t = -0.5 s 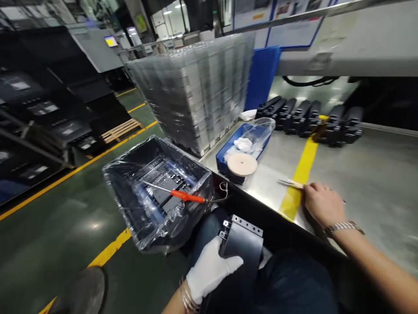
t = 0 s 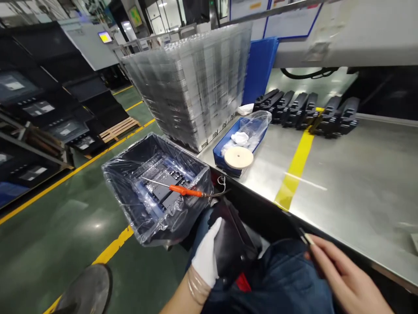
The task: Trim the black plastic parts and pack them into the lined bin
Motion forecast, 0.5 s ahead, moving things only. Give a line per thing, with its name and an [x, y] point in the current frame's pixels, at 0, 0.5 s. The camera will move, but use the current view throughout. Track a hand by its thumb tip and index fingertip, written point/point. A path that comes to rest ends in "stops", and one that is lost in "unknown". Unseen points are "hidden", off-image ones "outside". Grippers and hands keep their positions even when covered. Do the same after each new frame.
slim metal trimming knife: [304, 238] [274, 256]
right hand: [314, 250]/[302, 241] [286, 268]/[274, 253]

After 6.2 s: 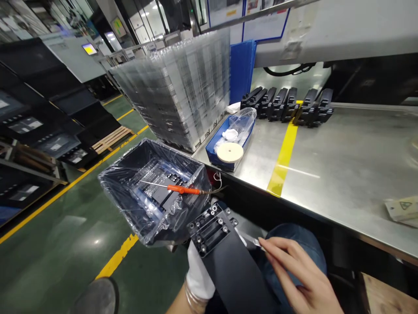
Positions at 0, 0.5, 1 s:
slim metal trimming knife: [258, 243] [256, 235] [271, 233]
left hand: [197, 236]/[220, 238] [207, 266]/[205, 249] [222, 256]/[229, 227]
right hand: [274, 256]/[258, 242] [271, 247]/[256, 234] [279, 247]/[265, 233]

